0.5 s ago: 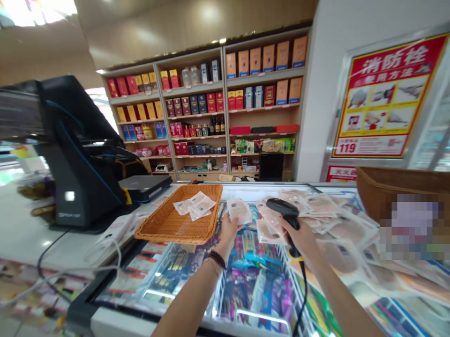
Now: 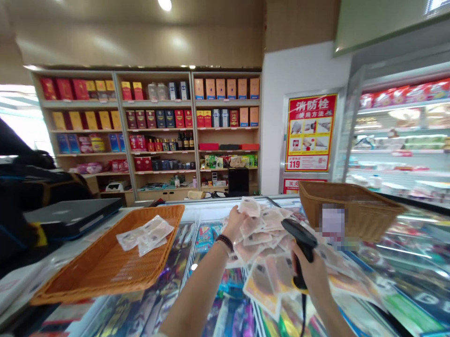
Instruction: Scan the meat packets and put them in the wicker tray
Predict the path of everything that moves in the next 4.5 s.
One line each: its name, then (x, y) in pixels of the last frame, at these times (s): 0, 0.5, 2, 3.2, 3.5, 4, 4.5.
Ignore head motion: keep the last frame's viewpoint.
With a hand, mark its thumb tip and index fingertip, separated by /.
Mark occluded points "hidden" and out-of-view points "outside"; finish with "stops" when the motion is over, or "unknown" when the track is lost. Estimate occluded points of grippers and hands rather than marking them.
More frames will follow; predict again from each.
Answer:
black handheld barcode scanner: (300, 236) (289, 235) (200, 235) (225, 240) (225, 241) (227, 239) (295, 231)
small clear meat packet: (250, 207) (247, 221) hidden hidden hidden hidden hidden
small clear meat packet: (156, 230) (156, 230) (158, 228) (198, 227) (199, 227) (217, 216) (234, 206)
left hand: (248, 214)/(246, 209) (238, 219)/(238, 219) (156, 240)/(150, 235) (201, 234)/(195, 233) (199, 234)/(194, 234) unknown
right hand: (289, 239)/(295, 257) (280, 240)/(287, 257) (191, 243)/(199, 255) (219, 251)/(227, 265) (219, 252)/(227, 265) (222, 250)/(230, 263) (281, 234)/(286, 251)

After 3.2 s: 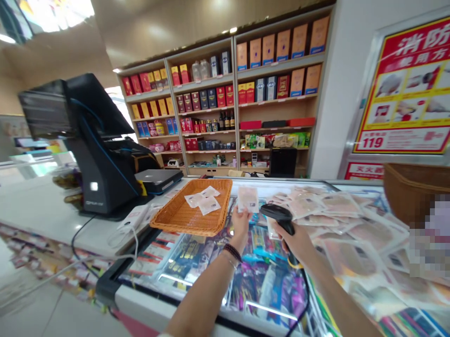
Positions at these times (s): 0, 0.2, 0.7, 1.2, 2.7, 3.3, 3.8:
black handheld barcode scanner: (278, 214) (278, 216) (282, 214) (383, 220) (266, 208) (270, 208) (282, 208)
small clear meat packet: (247, 199) (248, 199) (266, 192) (285, 184) hidden hidden hidden
small clear meat packet: (209, 205) (209, 205) (209, 205) (209, 205) (210, 205) (212, 193) (249, 202)
right hand: (273, 223)/(280, 236) (272, 223)/(280, 237) (276, 222)/(284, 235) (358, 219)/(362, 239) (257, 212)/(266, 225) (260, 212)/(269, 223) (274, 215)/(283, 229)

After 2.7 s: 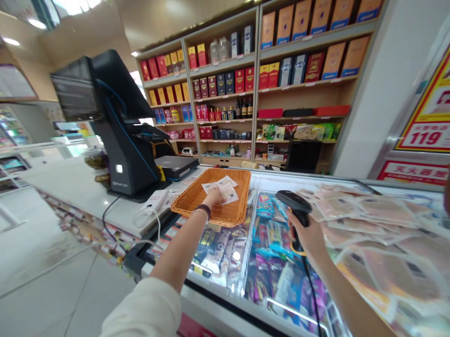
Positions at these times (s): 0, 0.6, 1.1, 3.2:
black handheld barcode scanner: (295, 204) (301, 205) (315, 207) (444, 238)
small clear meat packet: (228, 195) (231, 183) (272, 196) (349, 201)
left hand: (226, 201)/(223, 193) (233, 190)/(225, 181) (273, 205)/(267, 195) (354, 209)/(346, 210)
right hand: (285, 208)/(292, 222) (288, 208)/(296, 221) (305, 213)/(313, 229) (412, 238)/(424, 266)

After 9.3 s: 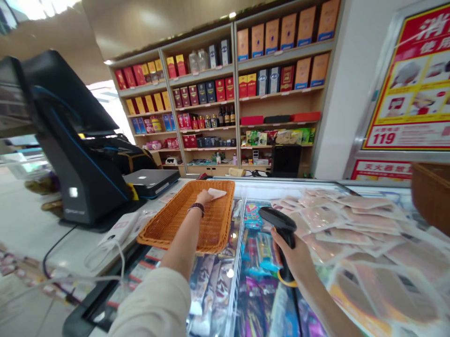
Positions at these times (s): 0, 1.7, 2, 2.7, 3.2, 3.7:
black handheld barcode scanner: (279, 222) (288, 240) (286, 242) (291, 239) (372, 252) (434, 266)
small clear meat packet: (217, 194) hidden (244, 214) (245, 214) (280, 201) hidden
right hand: (269, 227)/(276, 245) (284, 253)/(295, 267) (284, 257)/(294, 269) (287, 253)/(297, 268) (365, 266)/(378, 290) (413, 275)/(430, 305)

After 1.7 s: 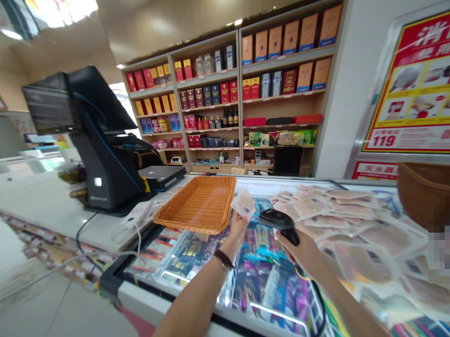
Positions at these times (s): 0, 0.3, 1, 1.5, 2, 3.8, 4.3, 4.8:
black handheld barcode scanner: (279, 222) (277, 223) (282, 222) (344, 229) (389, 238) (273, 212) (269, 212) (268, 211)
small clear meat packet: hidden (243, 203) (244, 203) (275, 193) hidden hidden hidden hidden
small clear meat packet: hidden hidden hidden hidden hidden hidden (161, 186) (226, 189)
right hand: (275, 231)/(284, 244) (274, 234)/(283, 245) (278, 232)/(286, 245) (337, 239)/(348, 258) (372, 244)/(385, 267) (265, 217)/(273, 232) (260, 220)/(271, 236) (260, 219)/(270, 233)

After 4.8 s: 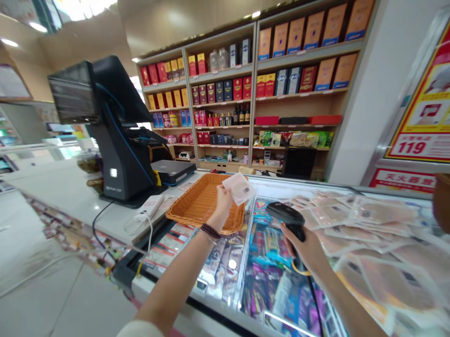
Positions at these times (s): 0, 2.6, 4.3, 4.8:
black handheld barcode scanner: (287, 216) (300, 207) (284, 210) (283, 211)
left hand: (230, 184)/(226, 186) (211, 179)/(212, 174) (230, 194)/(234, 187) unknown
right hand: (278, 224)/(287, 240) (290, 213)/(299, 229) (277, 217)/(282, 232) (277, 218)/(283, 234)

